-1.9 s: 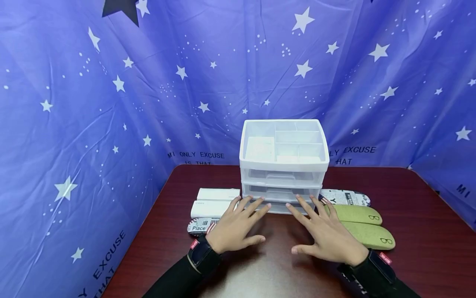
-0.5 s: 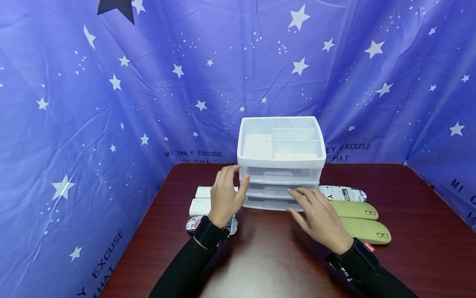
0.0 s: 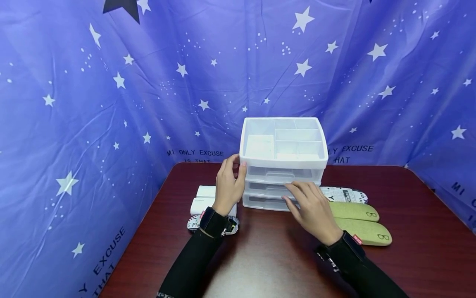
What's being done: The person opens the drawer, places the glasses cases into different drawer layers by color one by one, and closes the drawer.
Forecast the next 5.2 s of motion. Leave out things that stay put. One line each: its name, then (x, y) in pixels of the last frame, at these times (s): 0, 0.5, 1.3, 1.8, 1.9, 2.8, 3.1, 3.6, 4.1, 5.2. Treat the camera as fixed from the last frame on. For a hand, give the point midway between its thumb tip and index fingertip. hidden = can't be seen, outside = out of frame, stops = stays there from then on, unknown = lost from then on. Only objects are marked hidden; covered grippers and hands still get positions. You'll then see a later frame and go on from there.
clear plastic drawer: (282, 175) (282, 175) (281, 174) (281, 174) (281, 174) (281, 174) (282, 174) (283, 177) (283, 181) (284, 187)
right hand: (291, 191) (287, 181) (282, 172) (284, 171) (285, 171) (286, 171) (286, 170) (286, 176) (286, 181) (285, 189)

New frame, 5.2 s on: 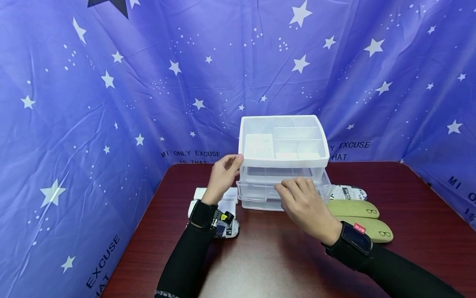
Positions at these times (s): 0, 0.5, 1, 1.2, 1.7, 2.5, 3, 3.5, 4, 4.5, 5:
clear plastic drawer: (285, 188) (285, 191) (285, 194) (287, 197) stops
green glasses case: (364, 229) (364, 229) (364, 229) (364, 229) (364, 229) (364, 229) (364, 229) (364, 229) (364, 229) (364, 239) (364, 240)
right hand: (287, 190) (288, 195) (291, 202) (292, 205) (296, 212) (329, 208) (353, 210) (350, 220) (356, 230) (360, 233) (363, 235)

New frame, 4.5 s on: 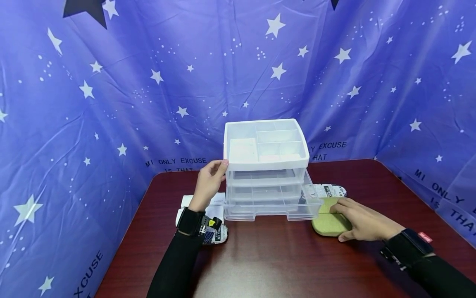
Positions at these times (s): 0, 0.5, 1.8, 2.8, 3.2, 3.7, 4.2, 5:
green glasses case: (338, 226) (339, 227) (343, 206) (346, 173) (340, 165) (321, 165) (296, 169) (279, 177)
right hand: (341, 227) (344, 229) (348, 208) (354, 176) (348, 168) (328, 168) (305, 171) (285, 178)

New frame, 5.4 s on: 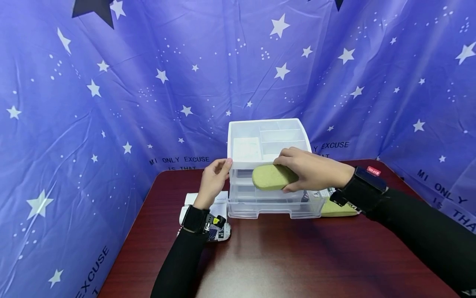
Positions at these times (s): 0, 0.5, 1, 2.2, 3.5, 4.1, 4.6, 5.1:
green glasses case: (281, 177) (278, 184) (278, 190) (278, 192) (278, 185) (277, 182) stops
right hand: (285, 180) (281, 188) (282, 194) (301, 200) (300, 193) (299, 189) stops

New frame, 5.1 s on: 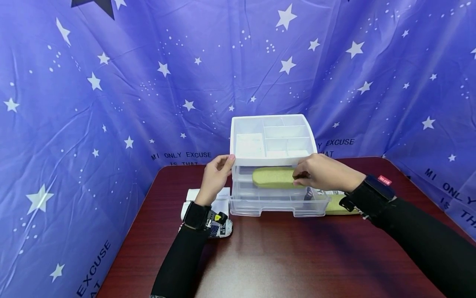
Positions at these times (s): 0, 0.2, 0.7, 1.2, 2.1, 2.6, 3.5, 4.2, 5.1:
right hand: (302, 184) (302, 185) (303, 183) (316, 172) (336, 181) (334, 196) (340, 206) (342, 207) (343, 209)

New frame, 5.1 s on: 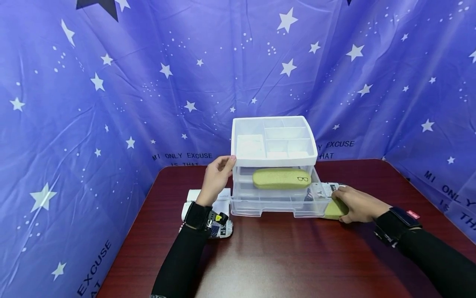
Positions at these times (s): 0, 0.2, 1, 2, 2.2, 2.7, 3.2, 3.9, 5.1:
green glasses case: (338, 208) (340, 207) (349, 191) (355, 170) (357, 165) (352, 161) (336, 163) (305, 172) (282, 181)
right hand: (343, 210) (344, 210) (358, 194) (367, 171) (369, 167) (362, 162) (346, 165) (315, 177) (290, 185)

